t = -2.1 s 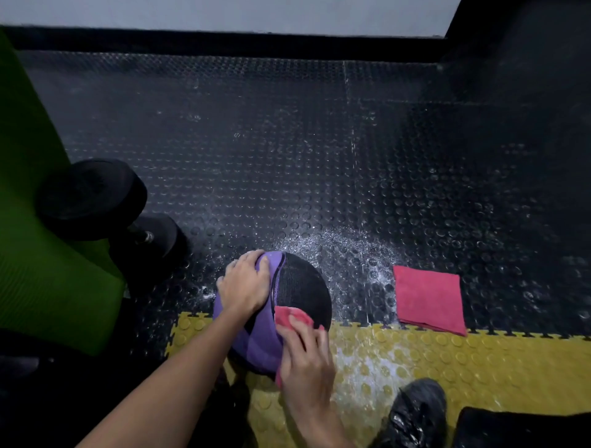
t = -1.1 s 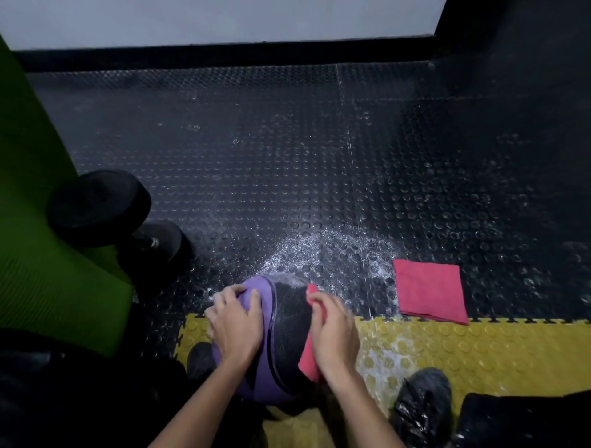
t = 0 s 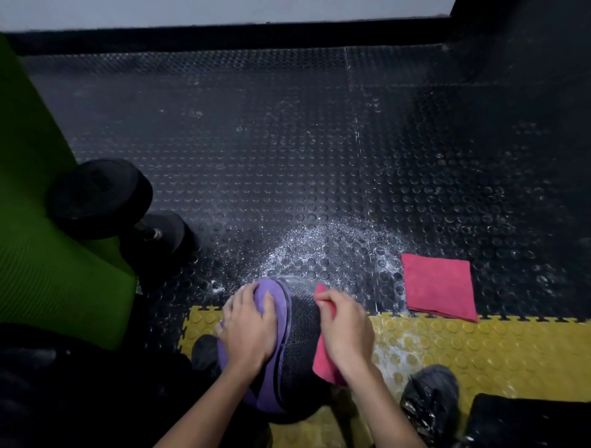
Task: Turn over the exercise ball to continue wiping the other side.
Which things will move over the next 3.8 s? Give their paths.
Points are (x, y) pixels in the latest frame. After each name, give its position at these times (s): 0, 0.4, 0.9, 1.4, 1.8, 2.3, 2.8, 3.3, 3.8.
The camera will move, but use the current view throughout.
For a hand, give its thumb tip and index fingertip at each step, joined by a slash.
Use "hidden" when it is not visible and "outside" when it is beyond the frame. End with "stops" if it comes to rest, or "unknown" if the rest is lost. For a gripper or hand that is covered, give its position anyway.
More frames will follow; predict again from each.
purple and black medicine ball: (280, 345) (281, 344) (279, 345) (279, 347) (281, 347) (282, 347) (281, 347) (278, 347) (287, 330)
pink cleaning cloth: (323, 342) (324, 340) (308, 339) (304, 339) (315, 338) (296, 341) (293, 340) (306, 338) (345, 338)
left hand: (266, 292)/(257, 280) (270, 292)/(261, 279) (266, 293)/(258, 280) (269, 298)/(261, 282) (274, 296)/(267, 280) (276, 299)/(267, 281) (275, 300)/(267, 281) (274, 298)/(269, 280) (302, 303)/(286, 270)
right hand: (322, 298)/(315, 296) (324, 298)/(317, 295) (304, 298)/(298, 295) (302, 296)/(296, 292) (313, 294)/(307, 292) (291, 298)/(285, 294) (287, 296)/(283, 292) (305, 294)/(300, 291) (360, 298)/(356, 293)

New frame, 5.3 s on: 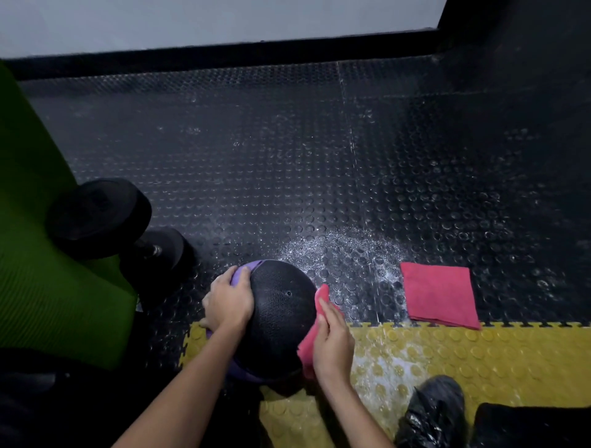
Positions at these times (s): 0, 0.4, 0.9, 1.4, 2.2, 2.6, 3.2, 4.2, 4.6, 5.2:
purple and black medicine ball: (269, 321) (266, 323) (266, 332) (271, 342) (269, 347) (268, 349) (270, 348) (276, 347) stops
pink cleaning cloth: (312, 333) (304, 324) (328, 343) (320, 329) (326, 336) (330, 348) (306, 312) (307, 309) stops
left hand: (240, 267)/(232, 264) (240, 272)/(234, 266) (238, 283)/(230, 275) (251, 284)/(231, 280) (252, 294)/(238, 284) (257, 305)/(245, 286) (265, 306)/(252, 285) (286, 308)/(271, 283) (292, 307)/(277, 282) (291, 312)/(281, 284)
right hand: (321, 315)/(319, 292) (309, 307)/(305, 287) (338, 309)/(339, 304) (318, 312)/(318, 296) (324, 306)/(319, 300) (328, 306)/(324, 304) (308, 302)/(303, 292) (309, 301)/(303, 290) (317, 300)/(311, 289) (314, 301)/(308, 291)

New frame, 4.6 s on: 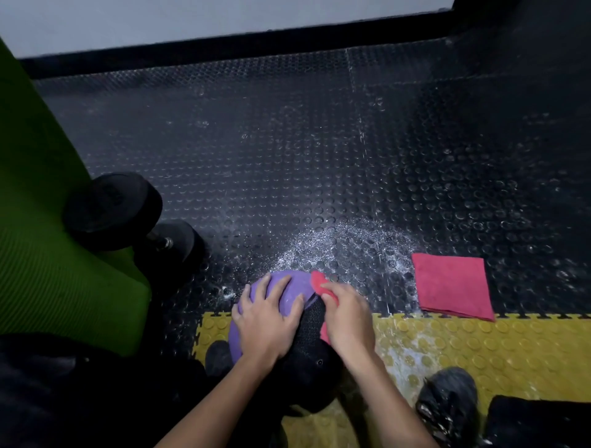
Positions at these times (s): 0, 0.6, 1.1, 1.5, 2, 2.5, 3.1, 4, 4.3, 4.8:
purple and black medicine ball: (288, 337) (289, 337) (292, 343) (284, 328) (270, 306) (271, 307) (279, 305) (289, 281) (296, 281) (296, 300)
pink cleaning cloth: (324, 297) (320, 298) (331, 296) (367, 322) (298, 278) (318, 285) (306, 269) (307, 237) (315, 274) (340, 303)
left hand: (301, 296)/(286, 272) (300, 301)/(290, 274) (309, 310)/(299, 286) (274, 269)/(265, 258) (269, 270)/(255, 252) (268, 269)/(256, 254) (274, 270)/(269, 251) (278, 243)/(258, 232) (285, 245)/(262, 233) (300, 242)/(270, 236)
right hand: (326, 290)/(320, 279) (323, 291)/(317, 281) (334, 294)/(327, 284) (367, 290)/(357, 282) (303, 277)/(295, 265) (320, 266)/(312, 259) (304, 261)/(296, 254) (312, 232)/(303, 223) (311, 283)/(300, 269) (344, 303)/(343, 285)

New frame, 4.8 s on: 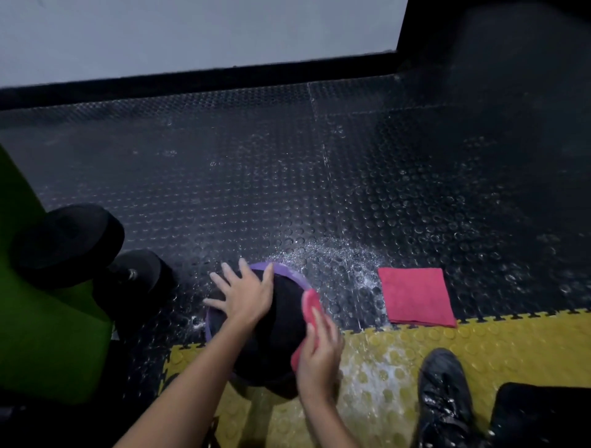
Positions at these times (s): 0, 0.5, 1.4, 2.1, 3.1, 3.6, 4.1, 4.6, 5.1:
purple and black medicine ball: (264, 322) (242, 338) (246, 342) (251, 341) (258, 346) (259, 352) (262, 355) (261, 353) (258, 349)
pink cleaning cloth: (308, 321) (295, 332) (299, 333) (261, 304) (275, 297) (280, 308) (285, 314) (281, 302) (303, 325)
left hand: (266, 264)/(237, 259) (211, 297)/(195, 293) (231, 307)/(215, 289) (244, 307)/(227, 289) (252, 314)/(232, 293) (253, 322)/(237, 299) (261, 330)/(243, 311) (258, 322)/(243, 302) (245, 314)/(231, 293)
right hand: (312, 321)/(311, 303) (297, 309)/(292, 296) (303, 308)/(297, 298) (263, 301)/(253, 290) (273, 292)/(269, 284) (274, 295)/(277, 286) (258, 284)/(260, 285) (272, 276)/(270, 293) (307, 308)/(307, 299)

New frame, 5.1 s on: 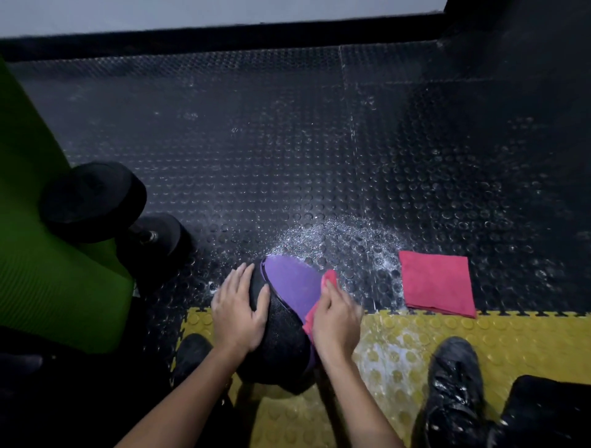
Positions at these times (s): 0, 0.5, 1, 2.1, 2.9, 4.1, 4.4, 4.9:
purple and black medicine ball: (276, 320) (276, 316) (271, 308) (260, 302) (266, 301) (279, 315) (280, 321) (279, 326)
pink cleaning cloth: (321, 301) (310, 290) (302, 282) (304, 288) (287, 288) (324, 306) (292, 289) (310, 294)
left hand: (266, 285)/(251, 263) (264, 280)/(249, 261) (243, 266)/(230, 258) (216, 271)/(204, 270) (225, 271)/(208, 269) (264, 290)/(247, 272) (267, 275)/(257, 262) (262, 274)/(253, 262)
right hand: (328, 285)/(327, 276) (300, 279)/(295, 271) (282, 282)/(282, 266) (305, 285)/(300, 267) (269, 294)/(263, 275) (332, 282)/(325, 272) (284, 276)/(279, 271) (307, 264)/(301, 264)

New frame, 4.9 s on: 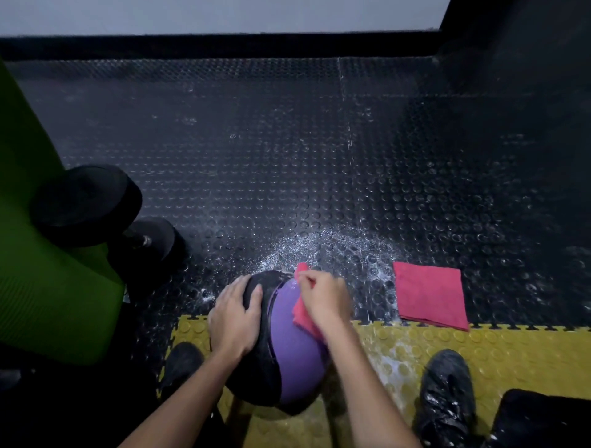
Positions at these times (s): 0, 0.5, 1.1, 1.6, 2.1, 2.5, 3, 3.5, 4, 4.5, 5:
purple and black medicine ball: (272, 337) (273, 338) (271, 338) (275, 341) (278, 346) (272, 345) (277, 351) (273, 347) (270, 336) (260, 335) (261, 323)
pink cleaning cloth: (304, 305) (297, 308) (278, 316) (301, 312) (326, 324) (297, 319) (324, 327) (348, 342) (319, 324) (296, 302) (293, 285)
left hand: (256, 284)/(247, 271) (260, 290)/(254, 274) (256, 291)/(253, 275) (265, 293)/(264, 275) (271, 301)/(272, 279) (253, 299)/(250, 282) (262, 305)/(258, 284) (254, 294)/(256, 276) (264, 285)/(258, 270) (240, 285)/(238, 274) (237, 265)/(237, 257)
right hand: (302, 274)/(296, 274) (298, 284)/(297, 277) (279, 284)/(276, 278) (303, 274)/(299, 278) (317, 278)/(311, 282) (296, 280)/(292, 281) (318, 285)/(311, 288) (339, 297)/(338, 299) (320, 287)/(315, 285) (285, 267)/(285, 274) (285, 272)/(288, 267)

